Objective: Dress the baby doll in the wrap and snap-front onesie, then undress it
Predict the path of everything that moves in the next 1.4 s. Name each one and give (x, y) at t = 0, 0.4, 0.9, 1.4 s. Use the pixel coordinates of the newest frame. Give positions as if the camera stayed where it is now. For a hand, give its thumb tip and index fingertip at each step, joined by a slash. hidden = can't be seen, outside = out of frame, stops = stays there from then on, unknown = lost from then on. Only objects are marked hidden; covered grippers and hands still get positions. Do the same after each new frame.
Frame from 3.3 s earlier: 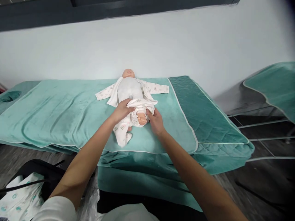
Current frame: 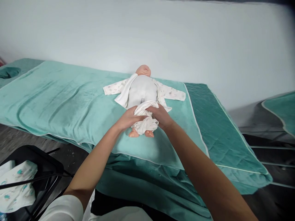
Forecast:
white patterned baby pants: (145, 120) (142, 121) (141, 130) (135, 132)
left hand: (148, 116)/(146, 112) (139, 111)/(140, 109) (137, 131)/(135, 133) (128, 135)/(126, 135)
right hand: (145, 108)/(143, 107) (139, 113)/(138, 109) (141, 120)/(139, 119) (138, 123)/(141, 121)

